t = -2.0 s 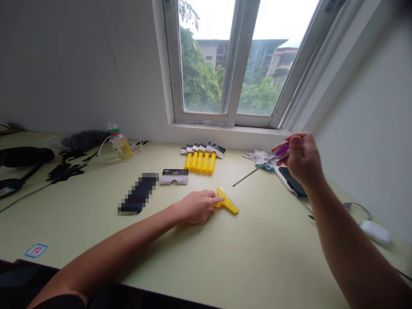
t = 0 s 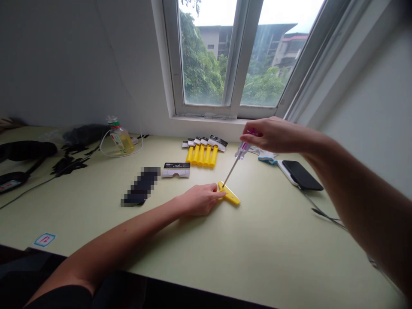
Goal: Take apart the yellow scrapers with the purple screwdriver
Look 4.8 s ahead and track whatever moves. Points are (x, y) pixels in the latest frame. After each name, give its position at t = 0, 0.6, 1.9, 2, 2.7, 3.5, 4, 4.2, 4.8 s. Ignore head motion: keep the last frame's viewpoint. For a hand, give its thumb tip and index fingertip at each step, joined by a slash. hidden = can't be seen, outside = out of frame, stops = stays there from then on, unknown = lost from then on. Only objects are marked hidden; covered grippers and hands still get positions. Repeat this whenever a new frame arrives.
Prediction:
right hand: (241, 141)/(250, 145) (239, 135)/(237, 137) (236, 140)/(235, 123) (239, 140)/(235, 124) (240, 141)/(237, 130) (249, 139)/(246, 129) (240, 134)/(242, 136) (235, 137)/(229, 131) (239, 138)/(230, 131)

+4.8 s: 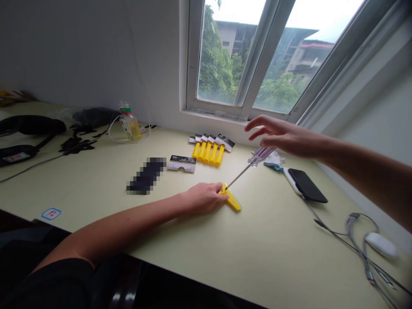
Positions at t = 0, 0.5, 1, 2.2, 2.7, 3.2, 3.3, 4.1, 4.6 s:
purple screwdriver: (250, 165) (250, 164) (248, 161) (251, 163) (254, 161) (267, 168) (266, 171) (267, 172) (262, 174)
right hand: (255, 139)/(245, 131) (254, 145)/(258, 144) (252, 145)/(246, 138) (260, 143)/(252, 136) (260, 129)/(263, 145) (265, 145)/(277, 159) (264, 151)/(276, 163) (265, 150)/(274, 164) (266, 160)/(278, 149)

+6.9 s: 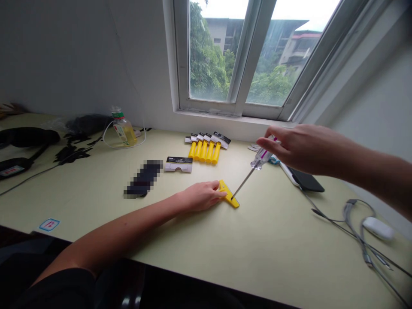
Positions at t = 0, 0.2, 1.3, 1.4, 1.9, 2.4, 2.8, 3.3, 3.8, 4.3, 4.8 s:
purple screwdriver: (255, 167) (253, 167) (257, 171) (256, 172) (253, 170) (257, 171) (255, 168) (268, 156) (294, 155) (263, 192) (272, 195)
yellow scraper body with handle: (215, 195) (215, 195) (216, 196) (216, 195) (216, 194) (215, 195) (216, 194) (214, 192) (201, 184) (188, 197) (193, 197)
left hand: (223, 200)/(226, 198) (223, 199)/(226, 199) (223, 199)/(226, 198) (223, 200)/(227, 198) (223, 200)/(227, 199) (224, 199)/(227, 198) (223, 199)/(228, 198) (221, 197)/(226, 195) (210, 189)/(219, 183) (207, 187)/(202, 184) (206, 186)/(203, 178)
right hand: (259, 146)/(263, 147) (263, 149)/(260, 150) (264, 148)/(260, 154) (263, 144)/(259, 152) (259, 145)/(258, 149) (263, 146)/(254, 138) (259, 146)/(254, 144) (280, 138)/(275, 124) (308, 116)/(303, 111) (239, 194)/(229, 189) (238, 195)/(227, 190)

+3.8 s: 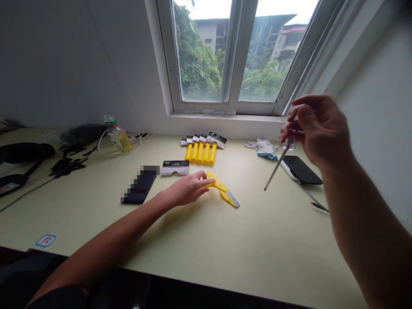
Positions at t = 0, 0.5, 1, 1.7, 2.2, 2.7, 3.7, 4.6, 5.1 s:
purple screwdriver: (285, 150) (260, 190) (269, 192) (273, 187) (267, 192) (275, 189) (266, 191) (268, 188) (268, 183)
yellow scraper body with handle: (196, 186) (185, 200) (190, 200) (190, 200) (191, 199) (193, 196) (193, 196) (193, 196) (191, 200)
yellow scraper clamp plate: (227, 197) (227, 197) (226, 195) (232, 190) (231, 191) (234, 189) (239, 193) stops
metal scraper blade: (233, 199) (233, 199) (234, 196) (238, 194) (237, 196) (249, 194) stops
left hand: (207, 190)/(215, 184) (204, 189)/(199, 185) (203, 188)/(200, 180) (206, 194)/(208, 186) (206, 188)/(205, 182) (232, 215)/(238, 202) (224, 213)/(228, 199) (224, 202)/(229, 189) (202, 191)/(204, 184)
right hand: (294, 110)/(289, 106) (236, 193)/(226, 189) (236, 194)/(224, 190) (244, 182)/(237, 179) (237, 192)/(233, 186) (251, 193)/(246, 183) (240, 191)/(233, 184) (239, 186)/(232, 179) (242, 179)/(237, 174)

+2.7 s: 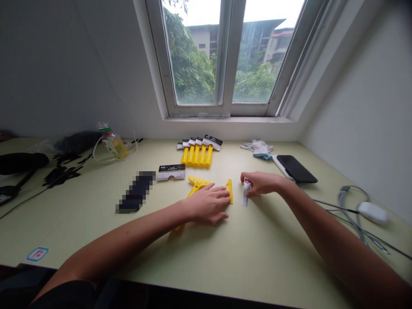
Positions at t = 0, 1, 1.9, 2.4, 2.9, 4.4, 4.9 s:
purple screwdriver: (270, 190) (261, 192) (264, 190) (263, 184) (263, 187) (216, 173) (217, 172)
yellow scraper body with handle: (189, 199) (189, 199) (189, 199) (187, 205) (184, 201) (178, 196) (176, 194)
left hand: (229, 218)/(234, 204) (221, 216)/(225, 202) (220, 205)/(225, 192) (198, 194)/(200, 188) (194, 187)/(199, 187) (189, 185)/(197, 183) (187, 181)/(191, 181)
right hand: (248, 195)/(242, 184) (237, 193)/(229, 187) (235, 188)/(228, 181) (237, 181)/(233, 177) (237, 183)/(231, 179) (196, 174)/(200, 171) (197, 165)/(202, 167)

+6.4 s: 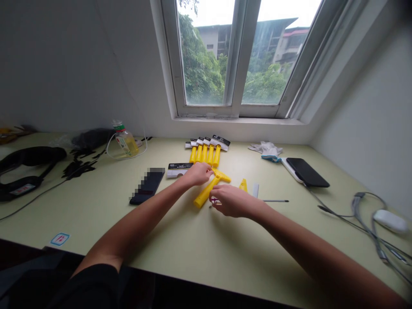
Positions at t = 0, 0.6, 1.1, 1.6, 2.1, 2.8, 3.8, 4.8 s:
purple screwdriver: (250, 201) (246, 199) (298, 196) (298, 194) (314, 208) (297, 198) (300, 191) (285, 204)
small metal screw: (210, 207) hidden hidden hidden (263, 188) hidden hidden hidden
left hand: (211, 171)/(209, 177) (193, 182)/(195, 186) (221, 184)/(220, 188) (262, 189)/(261, 191) (261, 224)/(261, 204) (270, 203)/(272, 195) (270, 183)/(275, 186) (216, 194)/(212, 188)
right hand: (215, 204)/(215, 206) (214, 206)/(216, 210) (274, 191)/(278, 196) (273, 189)/(275, 193) (284, 199)/(269, 194) (272, 190)/(269, 190) (280, 183)/(277, 180) (248, 197)/(247, 198)

